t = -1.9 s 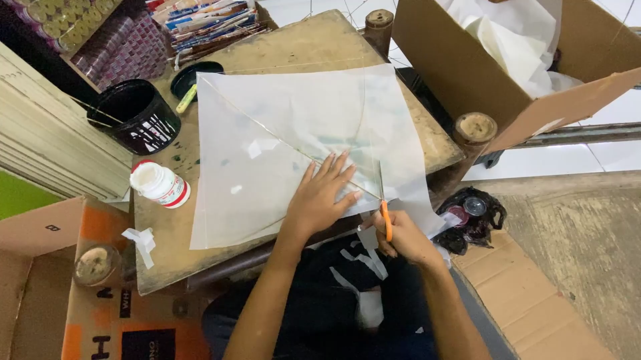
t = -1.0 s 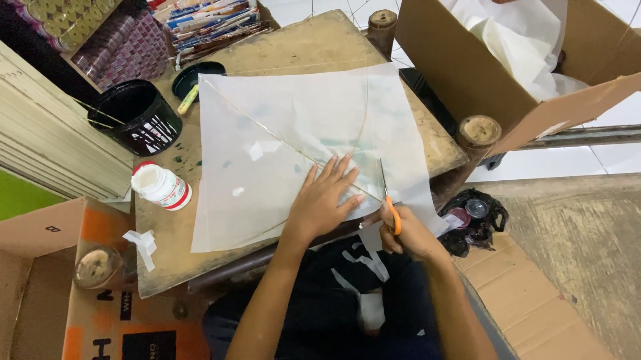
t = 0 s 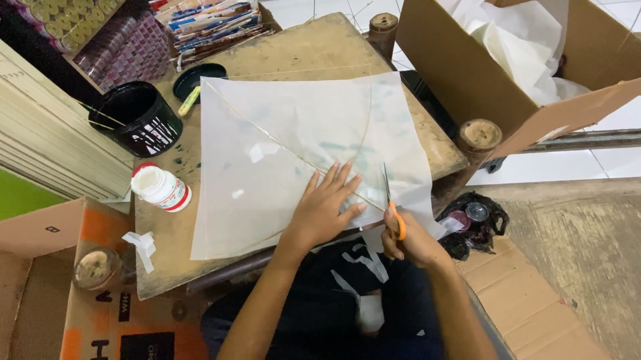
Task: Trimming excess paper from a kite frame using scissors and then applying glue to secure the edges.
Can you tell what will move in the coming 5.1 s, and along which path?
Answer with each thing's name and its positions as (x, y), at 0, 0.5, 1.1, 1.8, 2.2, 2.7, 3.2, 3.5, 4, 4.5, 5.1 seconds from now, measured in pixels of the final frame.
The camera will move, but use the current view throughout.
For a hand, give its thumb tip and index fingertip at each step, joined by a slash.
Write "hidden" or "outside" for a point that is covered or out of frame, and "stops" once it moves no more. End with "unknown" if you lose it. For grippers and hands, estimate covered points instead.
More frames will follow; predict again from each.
orange-handled scissors: (391, 203) (397, 223) (394, 222) (393, 222) (393, 211) (394, 213) (395, 216) (394, 213) (392, 208) (392, 204) (391, 200)
white paper kite with bamboo frame: (307, 161) (306, 183) stops
left hand: (366, 206)/(361, 178) (363, 232)/(374, 203) (362, 184)/(365, 159) (356, 182)/(363, 166) (357, 182)/(363, 167) (361, 185)/(363, 166) stops
right hand: (386, 205)/(375, 240) (393, 228)/(394, 260) (390, 229)/(387, 259) (384, 231)/(388, 258) (382, 217)/(387, 248) (382, 222)/(387, 252) (389, 220)/(393, 263) (385, 220)/(391, 257) (381, 215)/(387, 249) (379, 212)/(382, 244) (376, 209)/(379, 237)

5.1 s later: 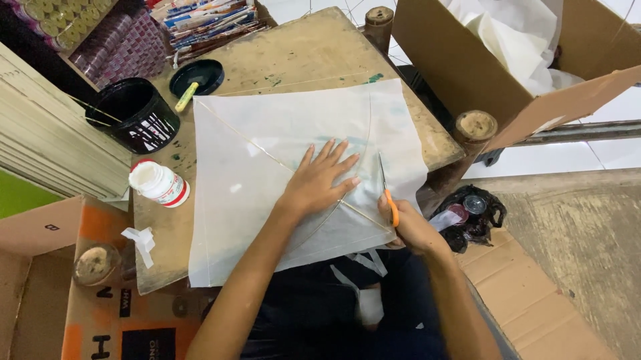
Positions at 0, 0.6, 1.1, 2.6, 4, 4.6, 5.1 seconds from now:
orange-handled scissors: (388, 192) (387, 192) (391, 203) (390, 208) (393, 209) (391, 200) (391, 195)
white paper kite with bamboo frame: (298, 177) (298, 177) (298, 177) (303, 202) (300, 198) stops
left hand: (359, 181)/(360, 158) (358, 180)/(360, 158) (351, 194)/(344, 184) (344, 184)/(344, 169) (354, 173)/(350, 149) stops
right hand: (373, 201)/(376, 229) (373, 202)/(379, 228) (382, 210)/(385, 243) (376, 219)/(380, 242) (382, 217)/(393, 238) (379, 211)/(388, 233) (379, 203)/(386, 227)

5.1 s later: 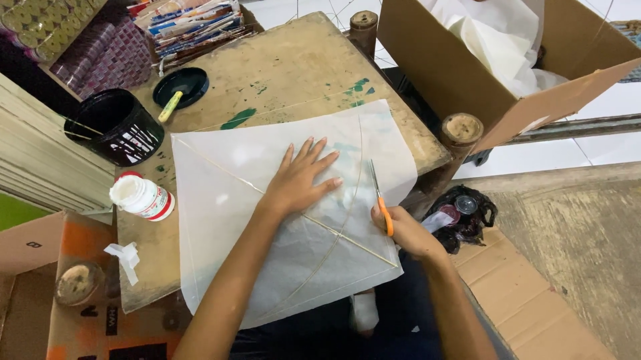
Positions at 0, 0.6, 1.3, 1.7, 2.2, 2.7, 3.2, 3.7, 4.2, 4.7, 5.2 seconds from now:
orange-handled scissors: (381, 200) (384, 201) (381, 197) (381, 193) (382, 204) (379, 216) (379, 213) stops
white paper kite with bamboo frame: (288, 205) (289, 205) (289, 205) (290, 205) (288, 217) (285, 238) (284, 235) (287, 235) (286, 234) (286, 234) hidden
left hand: (343, 180)/(338, 155) (343, 180)/(339, 155) (343, 180)/(339, 155) (344, 179)/(339, 155) (341, 186)/(335, 160) (334, 205)/(327, 181) (350, 166)/(339, 130) (348, 183)/(341, 152) stops
right hand: (369, 209)/(377, 233) (372, 205)/(378, 232) (369, 208)/(372, 234) (364, 199)/(372, 228) (370, 213)/(373, 232) (370, 227)/(377, 245) (368, 226)/(377, 244) (366, 222)/(378, 242) (369, 224)/(382, 243) (369, 222)/(388, 242) (372, 224)/(391, 249)

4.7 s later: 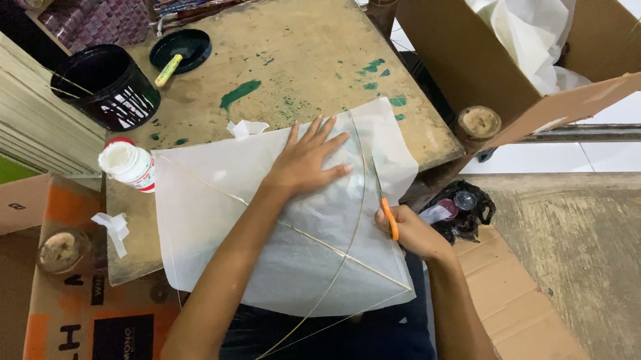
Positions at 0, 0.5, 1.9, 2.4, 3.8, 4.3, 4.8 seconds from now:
orange-handled scissors: (384, 200) (387, 201) (385, 201) (383, 197) (381, 186) (382, 186) (384, 201)
right hand: (372, 212)/(389, 233) (376, 214)/(393, 241) (373, 213)/(388, 237) (370, 209)/(388, 232) (372, 195)/(374, 219) (369, 197)/(377, 221) (377, 213)/(384, 233)

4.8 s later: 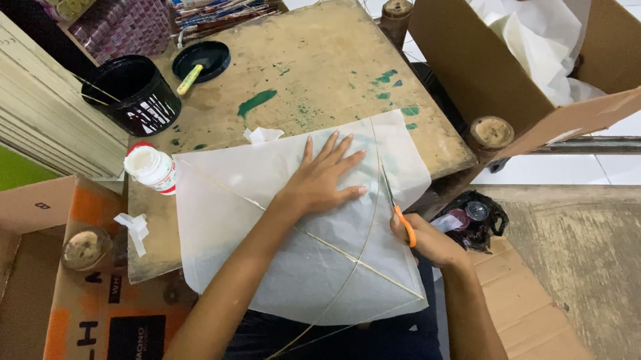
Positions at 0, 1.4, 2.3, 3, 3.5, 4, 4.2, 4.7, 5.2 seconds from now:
orange-handled scissors: (397, 208) (394, 222) (394, 209) (398, 205) (400, 211) (403, 221) (401, 220) (400, 208) (402, 209)
white paper kite with bamboo frame: (302, 224) (299, 248) (304, 256) (313, 257) (312, 257) (310, 248) stops
left hand: (367, 189)/(365, 154) (325, 171)/(327, 156) (324, 174)/(323, 152) (332, 176)/(321, 150) (327, 174)/(316, 152) (318, 170)/(313, 148) (317, 169)/(312, 147) (335, 181)/(325, 155) (344, 193)/(333, 160)
right hand: (389, 220)/(396, 241) (388, 228)/(388, 251) (388, 226)/(385, 240) (396, 213)/(394, 235) (399, 223)/(390, 225) (391, 242)/(402, 257) (389, 242)/(406, 255) (394, 228)/(399, 244) (396, 224)/(412, 244)

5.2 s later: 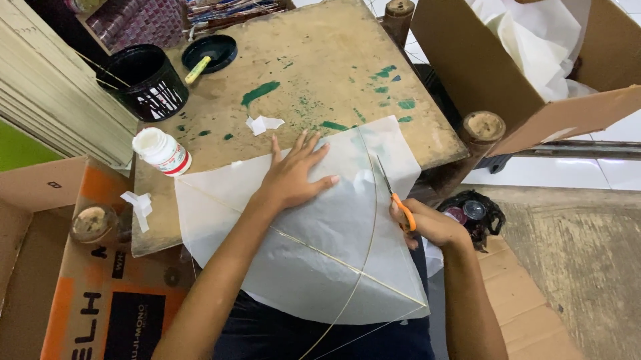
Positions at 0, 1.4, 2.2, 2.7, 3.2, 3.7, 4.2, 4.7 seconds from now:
left hand: (338, 177)/(329, 147) (364, 171)/(340, 143) (361, 171)/(340, 144) stops

